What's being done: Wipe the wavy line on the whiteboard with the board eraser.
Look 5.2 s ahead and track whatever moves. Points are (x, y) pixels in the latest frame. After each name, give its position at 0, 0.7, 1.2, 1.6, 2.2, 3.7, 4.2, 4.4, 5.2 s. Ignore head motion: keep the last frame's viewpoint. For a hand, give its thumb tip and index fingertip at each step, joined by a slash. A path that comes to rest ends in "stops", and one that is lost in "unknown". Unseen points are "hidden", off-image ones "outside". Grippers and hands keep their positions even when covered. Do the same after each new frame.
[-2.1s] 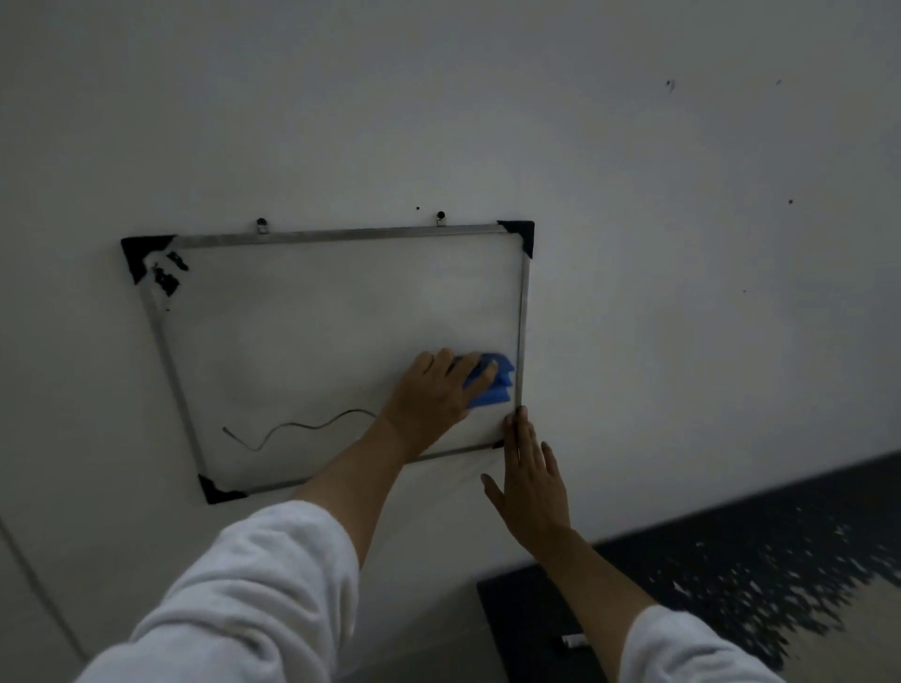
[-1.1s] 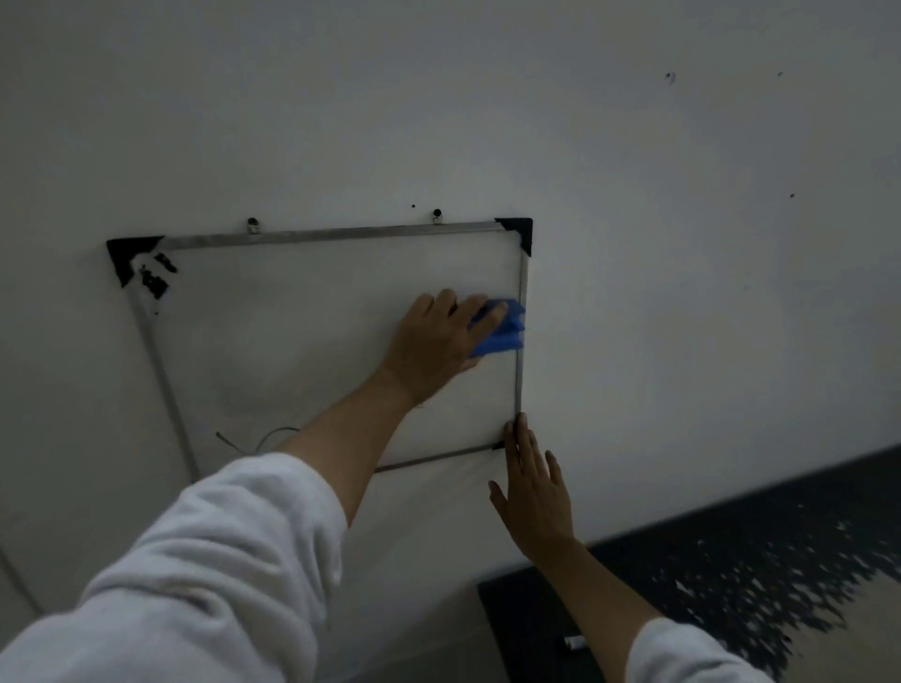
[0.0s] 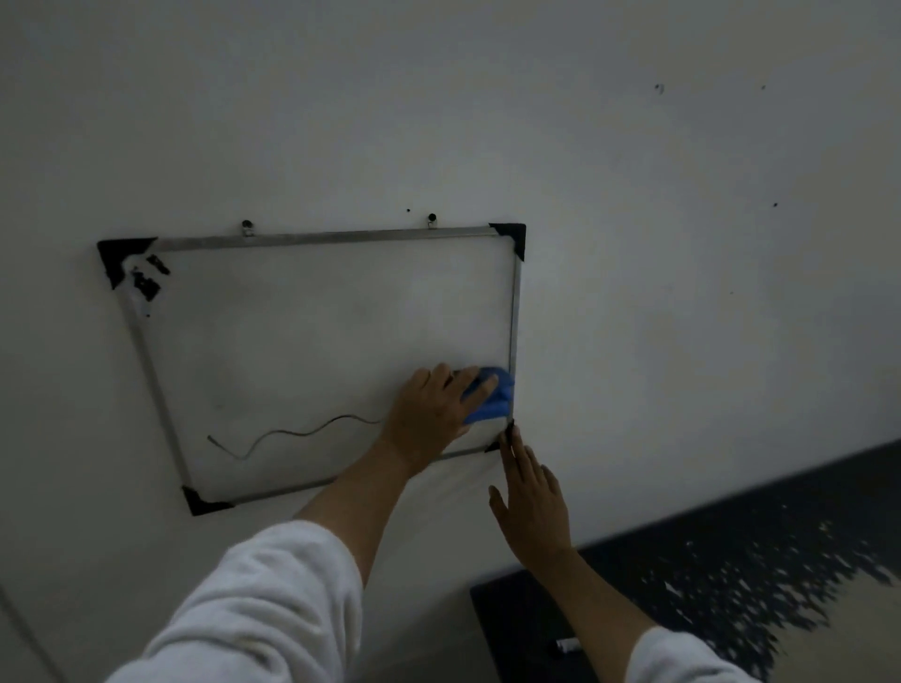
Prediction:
blue board eraser: (479, 394) (497, 350) (404, 422) (401, 431) (493, 399) (386, 381) (504, 326) (432, 374) (401, 382)
left hand: (458, 431)/(482, 381) (394, 323)/(383, 287) (358, 354)/(344, 297) (362, 352)/(348, 299) (362, 352)/(351, 299) (323, 352)/(313, 300) (326, 353)/(314, 302) (327, 354)/(313, 304) (308, 373)/(303, 325)
right hand: (487, 483)/(510, 433) (500, 394)/(527, 337) (403, 456)/(409, 397) (404, 463)/(408, 408) (470, 424)/(511, 382) (408, 404)/(384, 355) (483, 356)/(520, 306) (434, 403)/(438, 350) (425, 400)/(400, 356)

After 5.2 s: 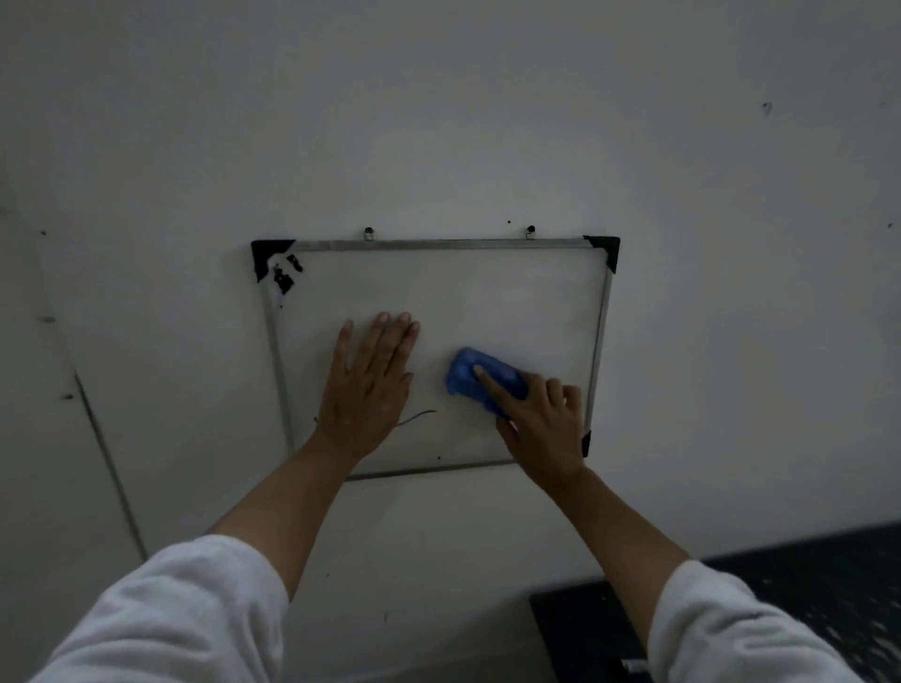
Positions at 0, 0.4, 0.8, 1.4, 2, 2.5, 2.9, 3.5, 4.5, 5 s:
blue board eraser: (487, 383) (483, 392) (461, 399) (448, 449) (487, 417) (562, 406) (504, 346) (463, 318) (407, 399) (382, 449)
left hand: (405, 368)/(406, 323) (389, 415)/(377, 358) (375, 461)/(373, 368) (374, 465)/(373, 373) (370, 467)/(373, 371) (369, 467)/(373, 371) (369, 464)/(373, 370) (375, 463)/(374, 373) (318, 490)/(288, 394) (320, 488)/(288, 395)
right hand: (508, 402)/(489, 358) (498, 414)/(485, 370) (479, 420)/(462, 376) (467, 455)/(427, 433) (497, 448)/(498, 398) (528, 423)/(571, 404) (502, 373)/(517, 325) (468, 346)/(470, 295) (432, 414)/(405, 375) (407, 462)/(369, 431)

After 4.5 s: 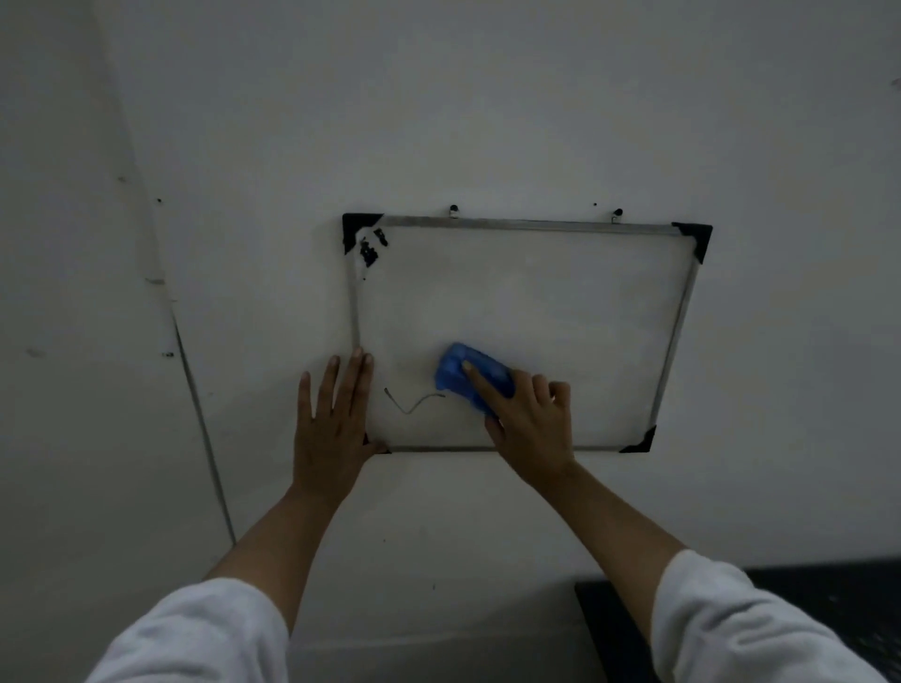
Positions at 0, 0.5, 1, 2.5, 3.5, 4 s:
blue board eraser: (476, 379) (448, 426) (439, 443) (407, 387) (419, 377) (458, 403)
left hand: (384, 460)/(361, 366) (385, 458)/(361, 367) (389, 462)/(364, 369) (372, 454)/(355, 365) (379, 460)/(352, 375) (373, 431)/(396, 374)
right hand: (499, 396)/(476, 354) (470, 440)/(437, 407) (461, 454)/(421, 429) (432, 401)/(396, 368) (442, 394)/(411, 353) (479, 422)/(449, 385)

